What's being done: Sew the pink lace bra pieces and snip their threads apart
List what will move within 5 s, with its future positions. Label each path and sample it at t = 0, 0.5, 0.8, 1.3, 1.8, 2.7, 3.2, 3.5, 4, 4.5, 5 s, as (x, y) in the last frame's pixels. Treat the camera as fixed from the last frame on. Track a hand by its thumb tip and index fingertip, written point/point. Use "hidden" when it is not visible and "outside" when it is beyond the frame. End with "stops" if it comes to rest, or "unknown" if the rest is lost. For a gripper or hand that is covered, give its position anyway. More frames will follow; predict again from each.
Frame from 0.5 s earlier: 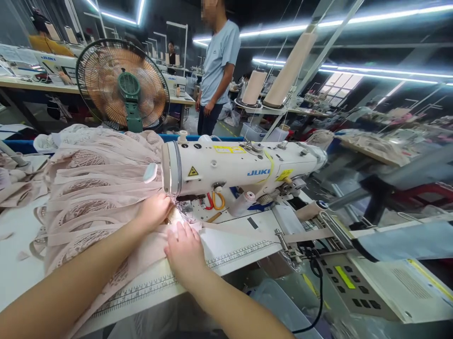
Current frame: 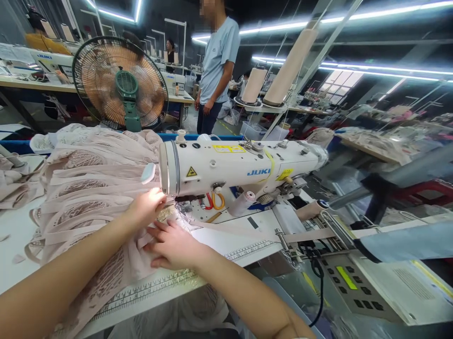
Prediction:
pink lace bra piece: (110, 273) (105, 278) (110, 274) (113, 265) (116, 259) (117, 258) (118, 256) (118, 255) (117, 253) (109, 243) (105, 237)
left hand: (166, 201)/(166, 205) (163, 241)/(168, 234) (169, 225)/(166, 219) (163, 221)/(170, 217) (163, 218)/(170, 211) (164, 219)/(171, 211) (164, 218)/(171, 211) (163, 216)/(171, 210) (164, 214)/(169, 211) (168, 228)/(170, 229) (158, 238)/(172, 228)
right hand: (150, 267)/(145, 250) (169, 274)/(168, 254) (165, 273)/(164, 250) (168, 274)/(168, 251) (167, 264)/(167, 244) (174, 267)/(174, 245) (173, 268)/(173, 244) (173, 265)/(172, 242) (174, 261)/(173, 239) (170, 257)/(173, 233) (165, 251)/(170, 227)

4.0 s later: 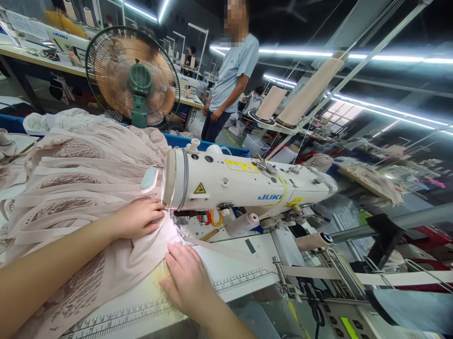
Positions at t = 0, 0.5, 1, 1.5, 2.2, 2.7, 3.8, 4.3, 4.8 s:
pink lace bra piece: (96, 273) (85, 261) (79, 253) (84, 231) (80, 248) (72, 253) (63, 223) stops
pink lace bra piece: hidden hidden hidden hidden hidden hidden outside (62, 313) (28, 290)
left hand: (157, 223)/(163, 220) (159, 240)/(161, 242) (146, 251)/(163, 241) (147, 230)/(161, 223) (144, 225)/(149, 223) (84, 285)/(100, 256) outside unknown
right hand: (160, 282)/(163, 255) (156, 276)/(163, 247) (152, 267)/(162, 239) (144, 254)/(160, 225) outside (195, 318)/(184, 310) outside (177, 268)/(170, 263) (161, 241)/(156, 242)

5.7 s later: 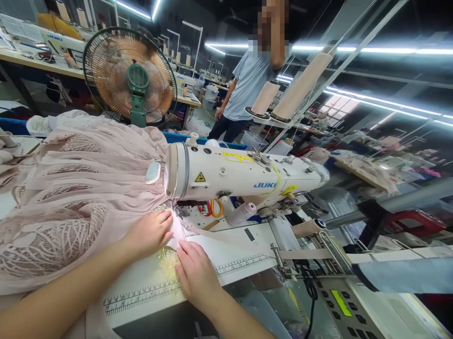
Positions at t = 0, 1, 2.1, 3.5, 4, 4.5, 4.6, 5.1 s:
pink lace bra piece: (67, 250) (74, 240) (84, 214) (77, 289) (79, 275) (103, 279) (108, 275) (101, 287)
left hand: (171, 231)/(174, 221) (162, 244)/(173, 238) (163, 216)/(167, 213) unknown
right hand: (180, 265)/(175, 251) (172, 256)/(171, 239) (171, 256)/(170, 244) (179, 310)/(170, 311) (173, 279)/(166, 277) (148, 281)/(143, 254) (150, 272)/(144, 248) (168, 261)/(160, 256)

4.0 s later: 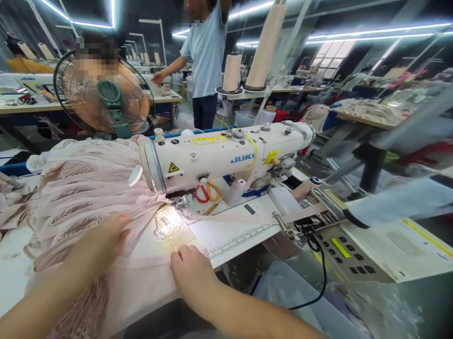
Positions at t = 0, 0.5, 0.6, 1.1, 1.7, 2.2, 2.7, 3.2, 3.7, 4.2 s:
pink lace bra piece: (96, 278) (121, 278) (124, 274) (118, 284) (123, 280) (122, 280) (123, 277) (121, 277) (100, 272) (101, 270)
left hand: (121, 227)/(134, 213) (165, 196)/(161, 192) (164, 195)/(161, 191) (165, 230)/(172, 219) (169, 228)/(171, 218) (169, 224)/(171, 217) (170, 223)/(172, 215) (170, 217)/(170, 217) (174, 250)/(178, 233) (160, 237)/(175, 229)
right hand: (182, 265)/(176, 265) (159, 272)/(150, 250) (160, 264)/(151, 245) (172, 251)/(165, 248) (182, 250)/(175, 242) (183, 247)/(176, 237) (184, 245)/(177, 236) (182, 247)/(176, 233) (176, 248)/(173, 229) (172, 248)/(170, 228)

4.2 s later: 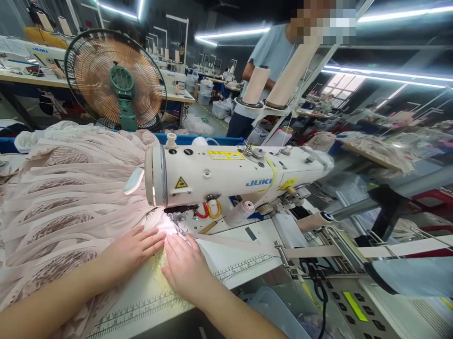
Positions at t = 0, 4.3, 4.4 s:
pink lace bra piece: (71, 287) hidden (101, 261)
red and orange scissors: (208, 209) (174, 242) (170, 242)
right hand: (160, 267)/(162, 243) (174, 247)/(177, 245) (172, 245)/(174, 240)

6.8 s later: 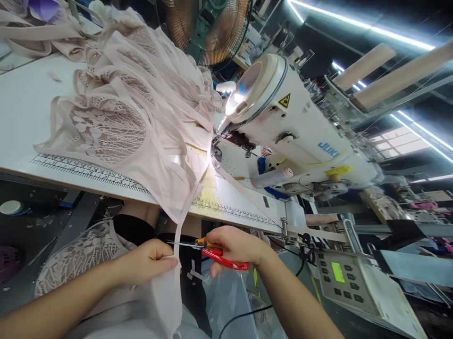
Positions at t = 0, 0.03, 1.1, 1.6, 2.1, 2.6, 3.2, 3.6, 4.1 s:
pink lace bra piece: (124, 297) (123, 297) (118, 269) (116, 269) (125, 273) (138, 265) (135, 260) (126, 268) (131, 261)
red and orange scissors: (211, 250) (211, 249) (227, 247) (212, 270) (231, 268) (250, 270) (239, 270) (221, 273) (229, 271)
left hand: (184, 264)/(162, 272) (184, 264)/(163, 273) (191, 253)/(199, 254) (193, 246)/(187, 246) (192, 252)/(179, 251) (217, 245)/(206, 253) (187, 254)/(180, 251) (203, 265)/(193, 279) (204, 259)/(198, 264)
right hand: (204, 277)/(221, 250) (204, 276)/(222, 250) (226, 281)/(219, 255) (206, 269)/(212, 266) (212, 264)/(221, 266) (231, 264)/(236, 265) (225, 263)/(232, 262) (209, 274)/(215, 270) (212, 268)/(220, 266)

